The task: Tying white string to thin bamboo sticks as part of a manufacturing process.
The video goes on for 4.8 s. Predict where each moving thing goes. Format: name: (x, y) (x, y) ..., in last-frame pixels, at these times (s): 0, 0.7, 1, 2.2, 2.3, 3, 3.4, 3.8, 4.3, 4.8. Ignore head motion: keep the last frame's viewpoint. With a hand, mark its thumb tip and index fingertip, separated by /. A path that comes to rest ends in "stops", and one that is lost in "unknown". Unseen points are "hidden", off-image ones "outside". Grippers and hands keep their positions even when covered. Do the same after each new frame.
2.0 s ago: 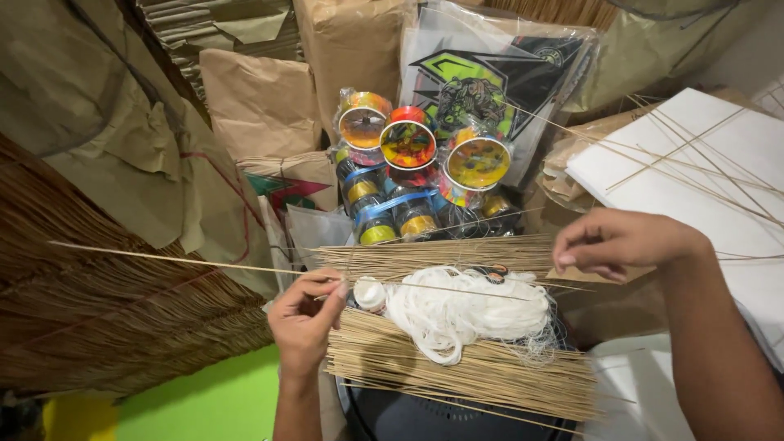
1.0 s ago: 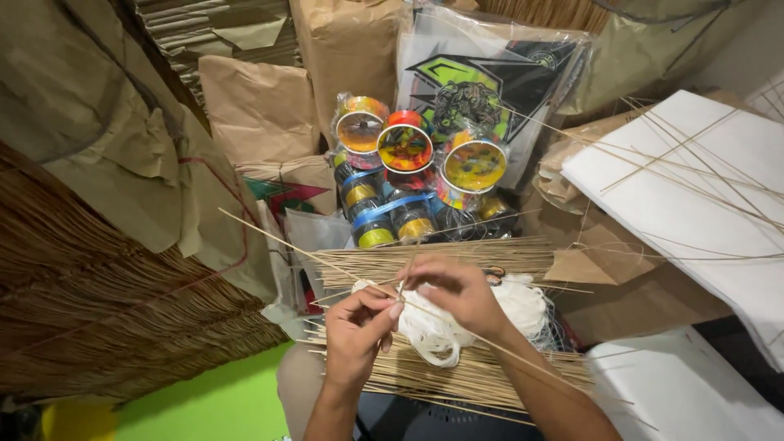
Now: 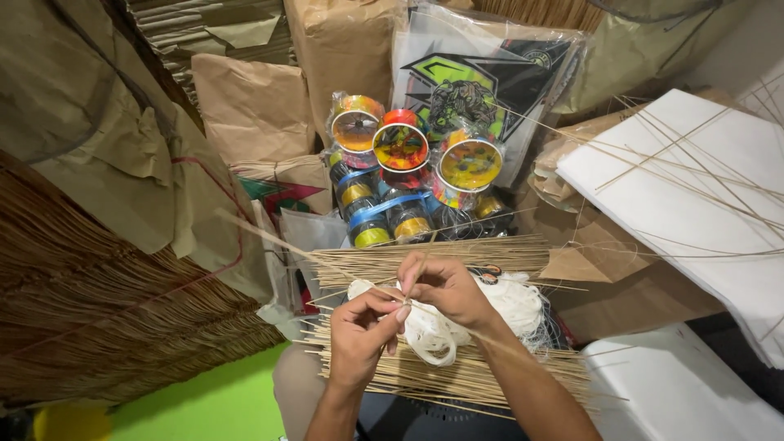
crossed thin bamboo sticks: (405, 301) (400, 295) (400, 294) (400, 289) (400, 289) (400, 287) (404, 287) (409, 286) stops
left hand: (406, 312)/(402, 310) (399, 306)/(396, 307) (398, 305)/(396, 303) (396, 300)/(394, 299) (395, 300)/(393, 298) (396, 296)/(394, 296) (401, 296)/(401, 297) (407, 297)/(406, 295) (406, 295)/(409, 285) (410, 294)/(414, 288)
right hand: (407, 291)/(404, 294) (401, 292)/(405, 302) (404, 296)/(405, 300) (422, 298)/(415, 304) (421, 298)/(413, 305) (422, 300)/(420, 299) (417, 303)/(413, 292) (425, 289)/(420, 283) (429, 289)/(422, 284) (432, 290)/(425, 284)

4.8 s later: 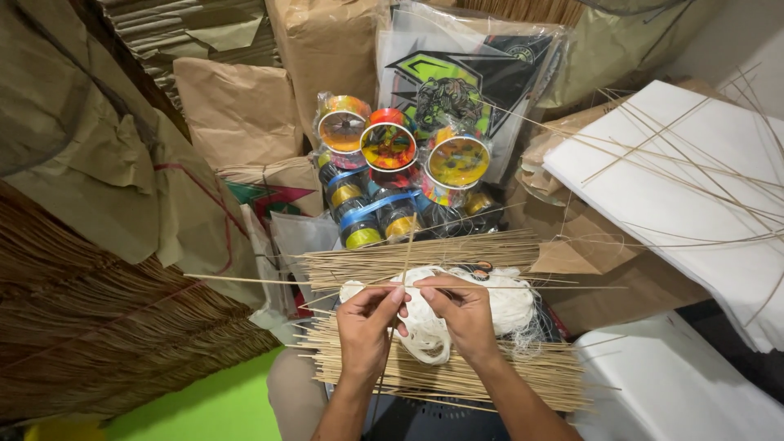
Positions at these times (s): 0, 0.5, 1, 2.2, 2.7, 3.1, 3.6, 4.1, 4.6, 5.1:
right hand: (422, 290)/(415, 283) (421, 293)/(416, 286) (422, 292)/(414, 284) (427, 290)/(420, 283) (426, 302)/(417, 298) (426, 299)/(420, 295) (410, 267)/(416, 276) (427, 287)/(430, 296) (441, 331)/(427, 290) (449, 303)/(442, 296)

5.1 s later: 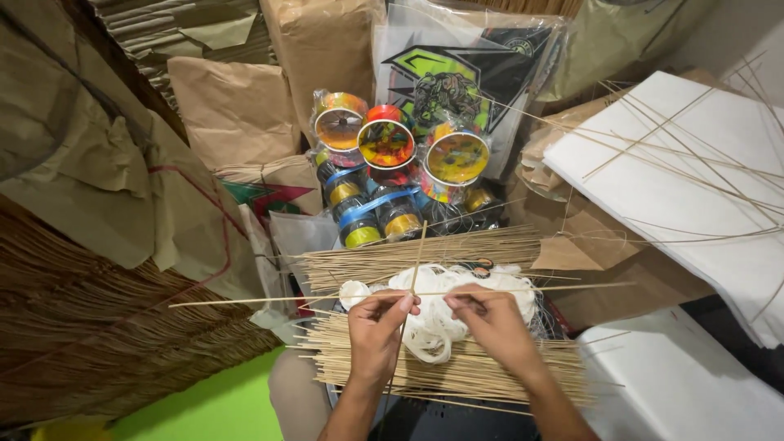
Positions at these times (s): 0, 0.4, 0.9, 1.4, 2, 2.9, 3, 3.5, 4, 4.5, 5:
crossed thin bamboo sticks: (412, 294) (418, 304) (417, 301) (420, 303) (419, 301) (421, 310) (422, 310) (420, 303) (416, 299) (420, 297) (442, 318)
left hand: (410, 300)/(411, 294) (415, 310)/(416, 301) (416, 307)/(419, 302) (418, 309)/(418, 304) (416, 308)/(417, 303) (418, 316)/(421, 309) (419, 315)/(422, 310) (419, 309)/(421, 312) (415, 305)/(415, 297) (420, 302)/(422, 296) (440, 324)/(441, 315)
right hand: (448, 304)/(441, 298) (424, 298)/(406, 286) (421, 296)/(421, 302) (421, 302)/(408, 279) (424, 289)/(429, 301) (427, 298)/(426, 310) (427, 296)/(430, 304) (422, 301)/(424, 297) (423, 310)/(418, 307) (428, 313)/(431, 309) (437, 278)/(445, 276)

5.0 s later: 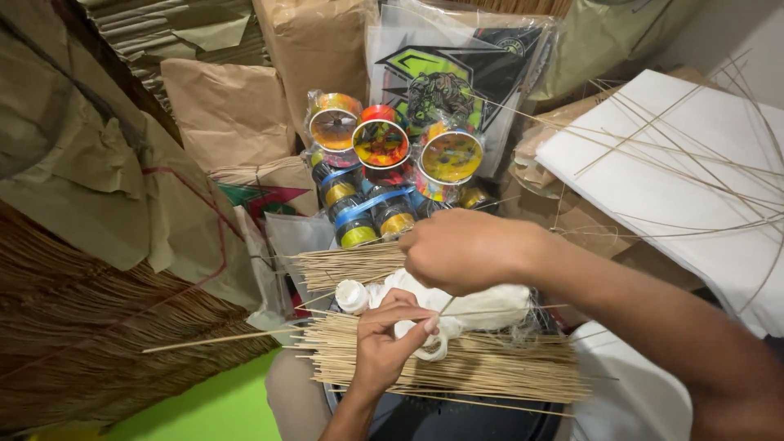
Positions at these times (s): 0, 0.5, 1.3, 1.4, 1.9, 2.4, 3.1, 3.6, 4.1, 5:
crossed thin bamboo sticks: (437, 315) (428, 320) (411, 296) stops
left hand: (435, 321)/(436, 311) (428, 325)/(426, 316) (412, 303)/(412, 299) (410, 303)/(411, 298) (404, 300)/(404, 295) (406, 299)/(407, 293) (408, 302)/(410, 297) stops
right hand: (432, 275)/(440, 273) (423, 309)/(422, 310) (439, 321)/(440, 320) (437, 311)/(434, 304) (415, 320)/(405, 317) (428, 348)/(415, 348) (425, 352)/(415, 354) (414, 353)/(404, 357) (410, 323)/(409, 310) (446, 309)/(436, 302)

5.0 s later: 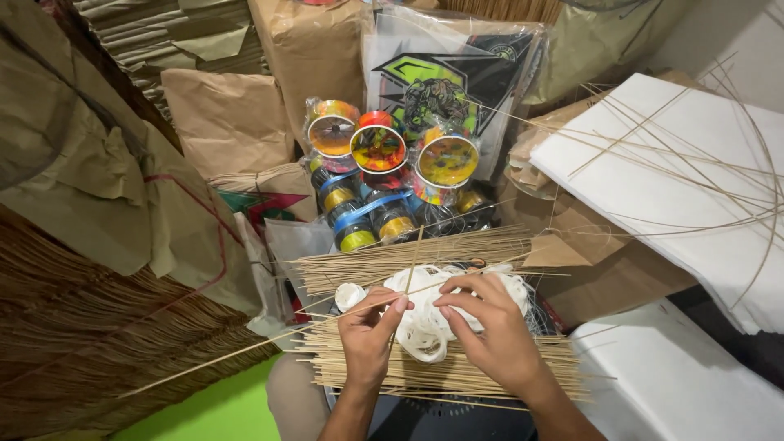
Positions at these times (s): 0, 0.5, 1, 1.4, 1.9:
crossed thin bamboo sticks: (405, 295) (410, 300) (405, 295) (416, 299) (429, 334)
left hand: (407, 301)/(410, 300) (411, 306)/(413, 302) (404, 302)/(407, 299) (413, 303)/(417, 304) (426, 335)/(427, 334)
right hand: (443, 309)/(434, 303) (420, 309)/(412, 304) (426, 314)/(425, 321) (440, 310)/(438, 304) (429, 300)/(433, 299)

